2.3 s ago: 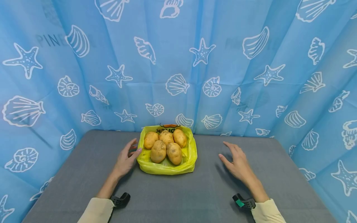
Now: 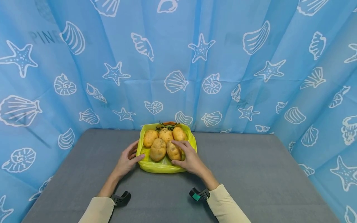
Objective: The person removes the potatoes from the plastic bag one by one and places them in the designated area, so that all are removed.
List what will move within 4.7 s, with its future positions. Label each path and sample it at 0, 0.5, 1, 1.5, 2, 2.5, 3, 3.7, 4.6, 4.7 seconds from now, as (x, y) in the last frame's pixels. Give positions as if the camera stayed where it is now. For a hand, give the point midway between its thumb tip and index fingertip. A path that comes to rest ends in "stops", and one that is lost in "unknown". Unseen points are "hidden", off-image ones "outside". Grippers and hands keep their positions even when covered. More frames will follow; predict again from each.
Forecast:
yellow-brown potato: (174, 151) (193, 136) (208, 140) (207, 142) stops
right hand: (175, 151) (194, 136) (210, 138) (207, 140) (207, 140) (206, 141) (206, 141) (209, 138) (176, 140) (167, 144)

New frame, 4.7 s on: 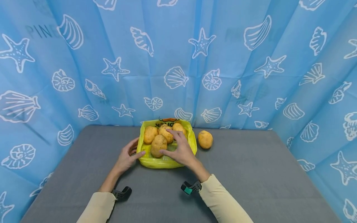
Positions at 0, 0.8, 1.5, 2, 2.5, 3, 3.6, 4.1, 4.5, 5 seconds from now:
large brownish potato: (159, 146) (164, 141) (221, 129) (223, 138) (222, 139) stops
right hand: (167, 140) (165, 140) (225, 127) (229, 136) (227, 137) (227, 137) (225, 138) (225, 137) (227, 136) (224, 132)

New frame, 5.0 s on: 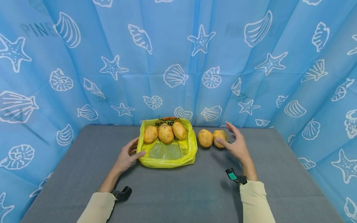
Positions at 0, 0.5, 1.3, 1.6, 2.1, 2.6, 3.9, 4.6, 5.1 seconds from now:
oblong yellow potato: (179, 131) (179, 131) (179, 130) (179, 130) (179, 127) (191, 123) (237, 137) (238, 139) (240, 139)
right hand: (225, 130) (198, 129) (180, 127) (179, 129) (180, 126) (192, 123) (243, 134) (244, 135) (244, 138)

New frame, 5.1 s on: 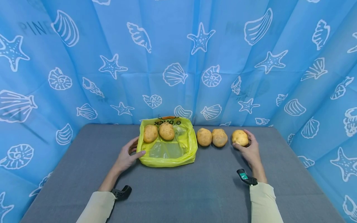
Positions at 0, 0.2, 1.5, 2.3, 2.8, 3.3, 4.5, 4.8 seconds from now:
right hand: (243, 137) (243, 136) (242, 136) (241, 137) (240, 136) (240, 136) (221, 130) (199, 134)

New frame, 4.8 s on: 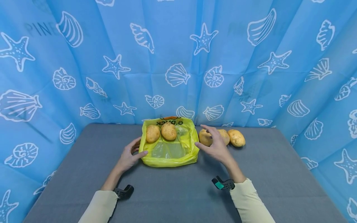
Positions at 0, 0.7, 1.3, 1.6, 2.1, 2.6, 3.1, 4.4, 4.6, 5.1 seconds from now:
speckled yellow potato: (169, 131) (169, 131) (168, 132) (168, 131) (182, 129) (218, 127) (236, 128) (252, 138) stops
right hand: (201, 134) (171, 126) (168, 131) (169, 130) (184, 127) (221, 125) (240, 126) (258, 135) stops

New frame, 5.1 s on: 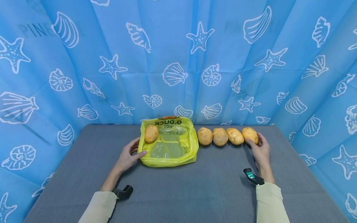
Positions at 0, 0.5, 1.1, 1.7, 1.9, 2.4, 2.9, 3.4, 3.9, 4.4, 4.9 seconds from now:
oval golden potato: (151, 134) (151, 134) (151, 134) (151, 134) (151, 134) (151, 134) (151, 134) (151, 133) (152, 133) (159, 131) (182, 132)
right hand: (258, 135) (259, 135) (259, 135) (250, 126) (233, 124) (189, 129) (163, 129) (154, 130) (152, 131) (161, 131) (185, 132)

